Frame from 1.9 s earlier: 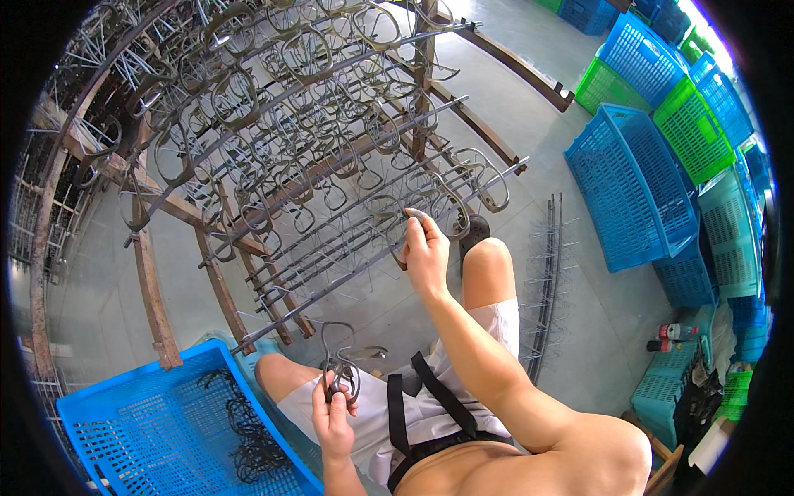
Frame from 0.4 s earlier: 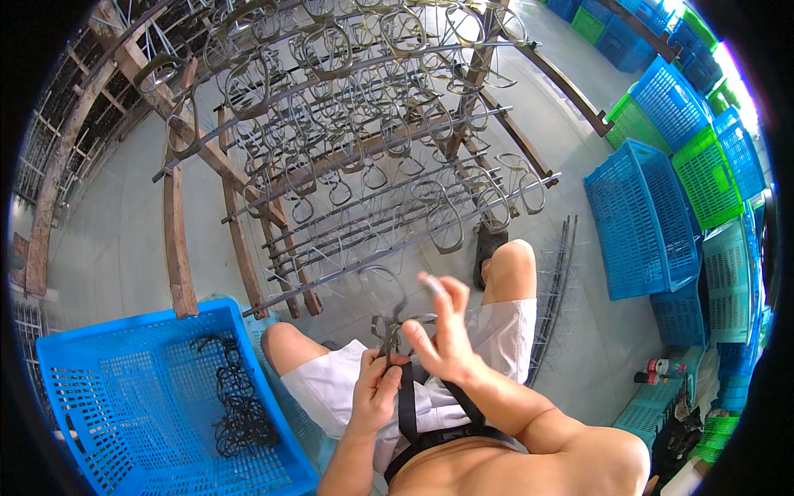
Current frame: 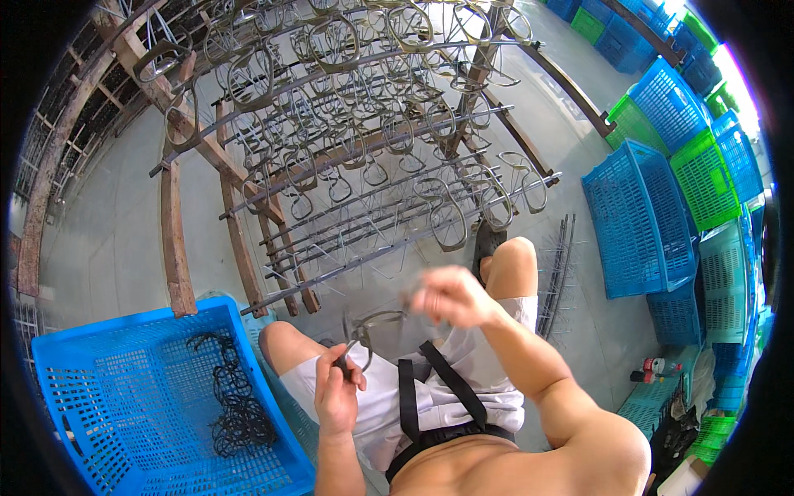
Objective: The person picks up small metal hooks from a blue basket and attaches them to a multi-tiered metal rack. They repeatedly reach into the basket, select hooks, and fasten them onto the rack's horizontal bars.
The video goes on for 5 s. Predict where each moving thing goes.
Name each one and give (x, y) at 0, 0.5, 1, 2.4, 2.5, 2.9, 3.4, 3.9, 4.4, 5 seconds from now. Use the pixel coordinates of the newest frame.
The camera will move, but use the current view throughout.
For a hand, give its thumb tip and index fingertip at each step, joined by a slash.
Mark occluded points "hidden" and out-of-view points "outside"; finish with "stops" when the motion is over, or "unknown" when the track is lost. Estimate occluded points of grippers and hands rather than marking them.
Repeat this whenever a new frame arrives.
dark eyeglass frame: (395, 298) (404, 227) (390, 222) (382, 233) (383, 233) (389, 236) stops
dark eyeglass frame: hidden hidden hidden hidden hidden hidden (338, 359) (347, 270) (340, 252) (333, 256)
dark eyeglass frame: (360, 337) (355, 337) (368, 338) (343, 340) (342, 340) (339, 346) (319, 343) (320, 360) (316, 357) (313, 360)
left hand: (333, 370)/(346, 354) (344, 371)/(337, 363) (349, 376)/(346, 363) (318, 377)/(318, 367) (317, 376)/(318, 367) (315, 381)/(315, 375) (353, 386)/(349, 382) (284, 389)/(294, 382) (269, 382)/(283, 380) (274, 382)/(280, 376)
right hand: (416, 304)/(410, 299) (417, 228)/(420, 217) (411, 218)/(406, 213) (396, 232)/(396, 219) (396, 232)/(397, 219) (397, 277)/(411, 247) (356, 352)/(362, 357) (369, 276)/(367, 260) (357, 251)/(351, 243) (341, 259)/(346, 243)

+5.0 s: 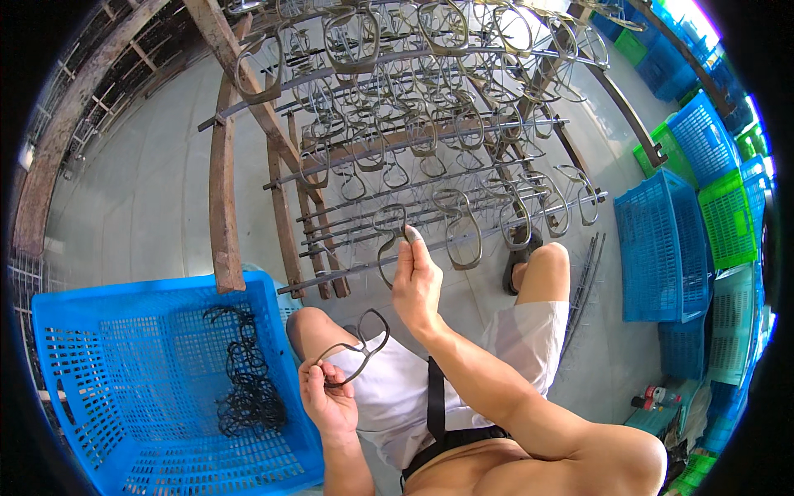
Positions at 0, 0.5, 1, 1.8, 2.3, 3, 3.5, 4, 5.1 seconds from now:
dark eyeglass frame: (392, 242) (387, 240) (415, 251) stops
dark eyeglass frame: (356, 348) (361, 339) (364, 350) (357, 254) (352, 252) (344, 253) (383, 268) (370, 267) (370, 267)
left hand: (310, 368)/(317, 362) (311, 361)/(320, 357) (307, 363)/(318, 357) (320, 266)/(326, 261) (322, 272)/(331, 266) (321, 273)/(327, 279) (342, 272)/(347, 269) (271, 336)/(267, 336) (206, 411)/(201, 412)
right hand: (401, 247)/(407, 231) (399, 247)/(404, 230) (403, 298)/(413, 256) (364, 259)/(374, 242) (356, 259)/(355, 251) (343, 270)/(349, 248) (369, 275)/(373, 258) (420, 365)/(422, 354) (283, 397)/(270, 376)

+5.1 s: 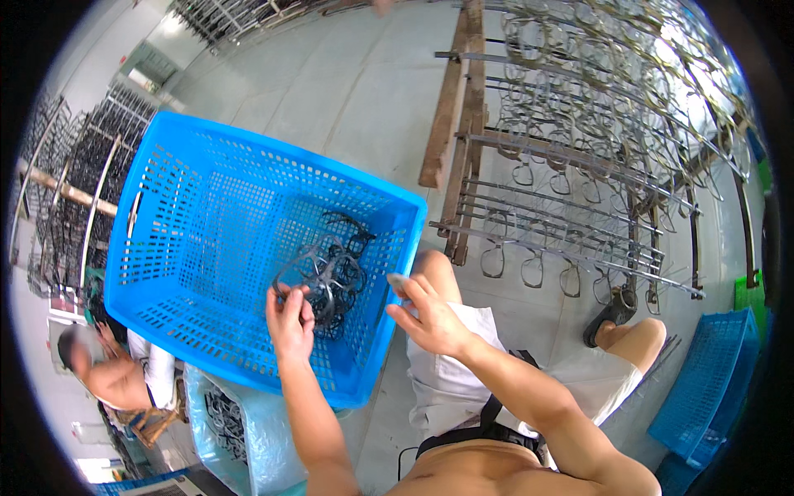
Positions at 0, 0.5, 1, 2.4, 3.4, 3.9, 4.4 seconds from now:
bunch of dark eyeglass frames: (310, 275) (517, 337) (576, 368) (615, 353) (603, 346) (600, 336) (585, 356)
left hand: (295, 290)/(288, 289) (488, 324)/(496, 335) (555, 359)/(556, 356) (598, 354)/(596, 365) (585, 334)/(585, 344) (595, 334)/(598, 324) (563, 366)/(581, 340)
right hand: (390, 311)/(390, 286) (586, 349)/(590, 341) (698, 297)/(698, 289) (696, 286)/(693, 279) (699, 285)/(693, 281) (649, 345)/(646, 339) (678, 283)/(673, 275)

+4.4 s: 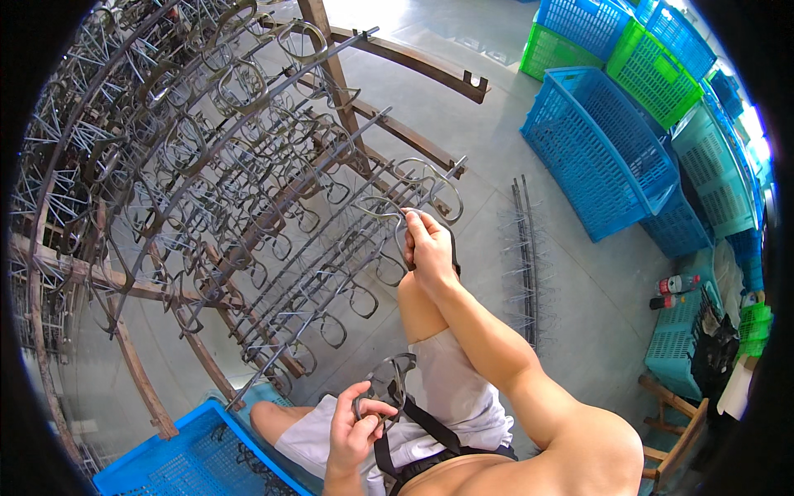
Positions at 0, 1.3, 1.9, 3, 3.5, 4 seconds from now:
dark eyeglass frame: hidden hidden (362, 377) (349, 256) (336, 267) (337, 267)
bunch of dark eyeglass frames: (385, 388) (352, 407) (331, 416) (364, 401) (353, 391) (346, 388)
left hand: (371, 419)/(365, 385) (340, 429)/(322, 421) (312, 419)/(299, 419) (352, 411)/(349, 408) (349, 408)/(344, 404) (341, 407)/(336, 403)
right hand: (410, 214)/(400, 214) (407, 222)/(411, 208) (376, 380)/(372, 364) (367, 255)/(358, 247) (348, 275)/(344, 257) (353, 269)/(347, 253)

